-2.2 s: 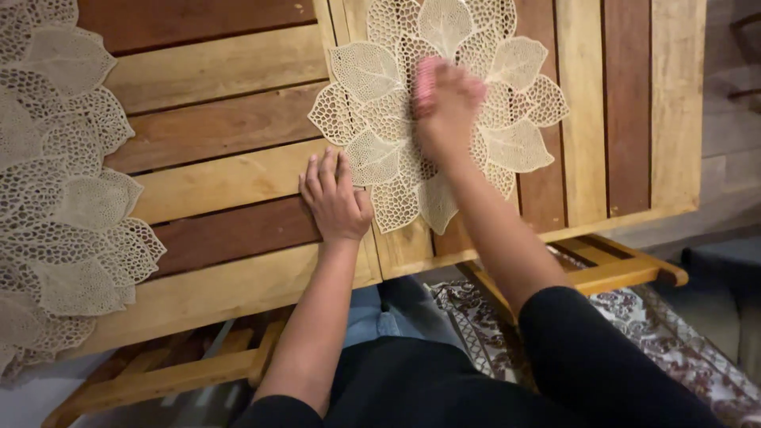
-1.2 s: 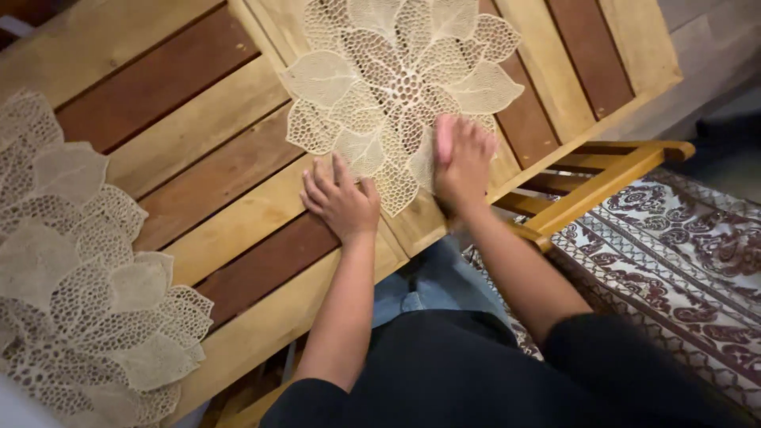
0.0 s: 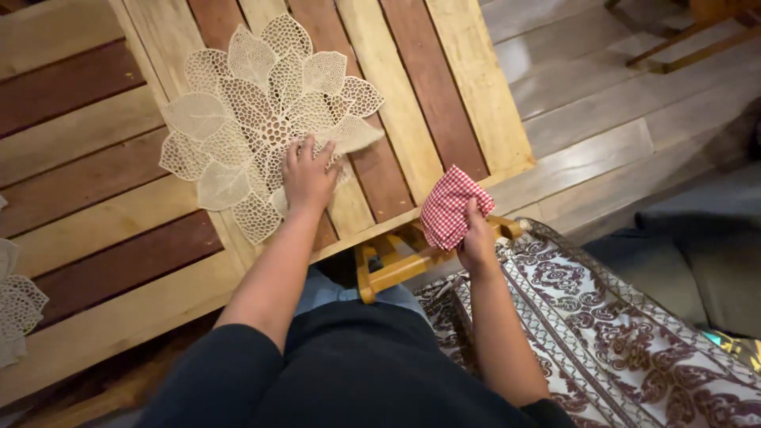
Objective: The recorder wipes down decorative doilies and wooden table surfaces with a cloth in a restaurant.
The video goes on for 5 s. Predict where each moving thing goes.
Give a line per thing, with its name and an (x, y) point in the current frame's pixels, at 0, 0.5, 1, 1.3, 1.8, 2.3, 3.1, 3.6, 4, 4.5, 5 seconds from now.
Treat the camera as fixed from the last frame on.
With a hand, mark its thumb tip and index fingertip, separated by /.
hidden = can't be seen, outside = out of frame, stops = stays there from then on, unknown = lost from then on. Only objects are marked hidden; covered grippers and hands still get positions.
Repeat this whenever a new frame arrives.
red and white checkered cloth: (453, 207) (465, 147) (327, 208) (345, 98) (318, 216) (391, 108) (369, 121) (345, 120) (260, 212) (200, 91) (365, 189)
cream flower-shaped lace doily: (272, 128) (349, 94) (346, 138) (333, 135) (280, 148) (259, 137) (264, 134) (263, 136) (271, 137) (272, 133) (245, 137)
left hand: (347, 162)/(333, 140) (245, 106)/(287, 85) (262, 197)/(261, 195) (252, 197)/(255, 199) (203, 217)/(210, 216) (315, 196)/(276, 169) (325, 184)/(318, 166) (231, 194)/(212, 171) (202, 169)/(190, 143) (183, 154)/(180, 139) (280, 201)/(267, 167)
right hand: (474, 199)/(453, 193) (473, 148)/(464, 134) (337, 217)/(311, 195) (335, 112)/(331, 84) (329, 226)/(303, 206) (383, 120)/(382, 96) (357, 132)/(352, 111) (336, 140)/(332, 109) (262, 221)/(253, 193) (193, 103)/(188, 81) (348, 196)/(362, 177)

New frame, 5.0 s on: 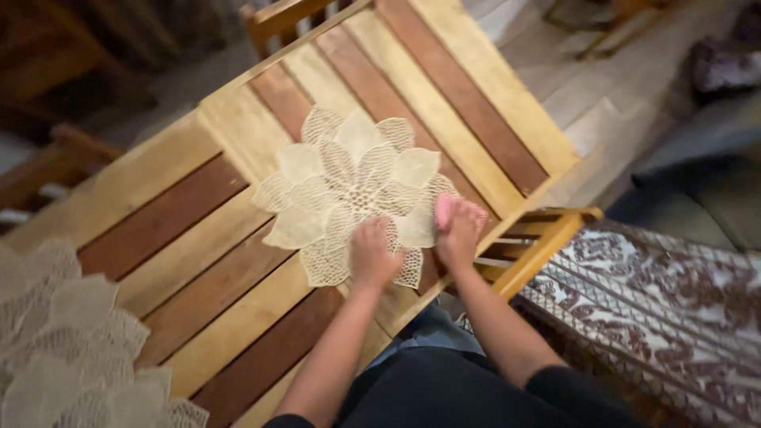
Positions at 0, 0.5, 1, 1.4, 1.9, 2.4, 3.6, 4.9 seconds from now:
red and white checkered cloth: (457, 214) (479, 210) (523, 227) (641, 236) (733, 223) (746, 75) outside outside
cream flower-shaped lace doily: (357, 199) (355, 200) (453, 164) (667, 166) (667, 176) (647, 67) outside outside
left hand: (398, 245)/(378, 219) (406, 250)/(399, 223) (472, 190)/(464, 199) (688, 165)/(686, 163) (674, 143)/(675, 140) (634, 53)/(636, 40) outside outside
right hand: (443, 225)/(450, 204) (490, 204)/(488, 197) (541, 221)/(534, 209) (662, 225)/(642, 217) (757, 214)/(734, 206) outside/(749, 63) outside outside

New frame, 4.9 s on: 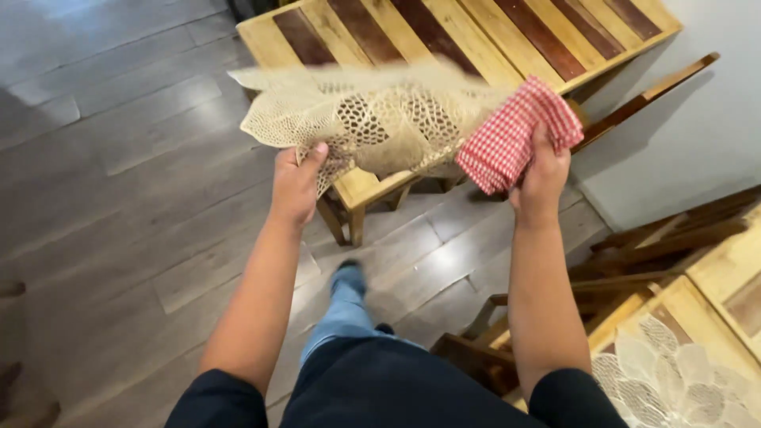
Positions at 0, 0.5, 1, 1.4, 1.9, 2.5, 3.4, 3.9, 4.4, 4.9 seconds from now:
red and white checkered cloth: (517, 136) outside outside outside outside (330, 267) (242, 314) (238, 387) (183, 350) (215, 351)
cream flower-shaped lace doily: (375, 119) (306, 367) outside stops
left hand: (326, 145)/(331, 130) outside outside outside outside outside (244, 395)/(233, 396) outside (176, 414)/(166, 409) (135, 380)/(112, 377)
right hand: (543, 120)/(541, 103) (369, 424)/(368, 415) outside outside outside/(321, 411) (334, 263)/(329, 251) (263, 346)/(232, 322) (242, 417)/(214, 392) (178, 379)/(174, 353) (218, 385)/(196, 360)

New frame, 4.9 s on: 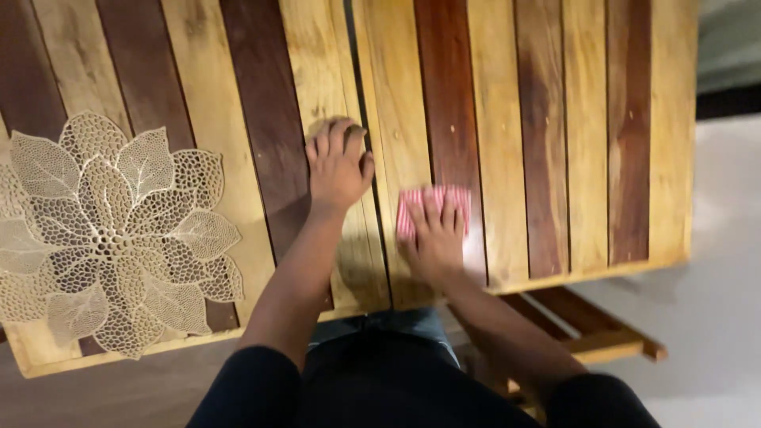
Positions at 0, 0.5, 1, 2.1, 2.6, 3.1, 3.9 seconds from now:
red and white checkered cloth: (433, 214) outside (437, 264) (455, 145) (461, 176) (471, 163) (488, 143)
left hand: (369, 157)/(362, 132) (364, 158)/(353, 126) (376, 155)/(364, 124) (376, 160)/(361, 128) (377, 153)/(363, 121) (374, 154)/(360, 122) (422, 157)/(419, 123)
right hand: (400, 236)/(410, 199) outside (409, 272)/(427, 240) (425, 161)/(444, 129) (433, 197)/(442, 162) unknown

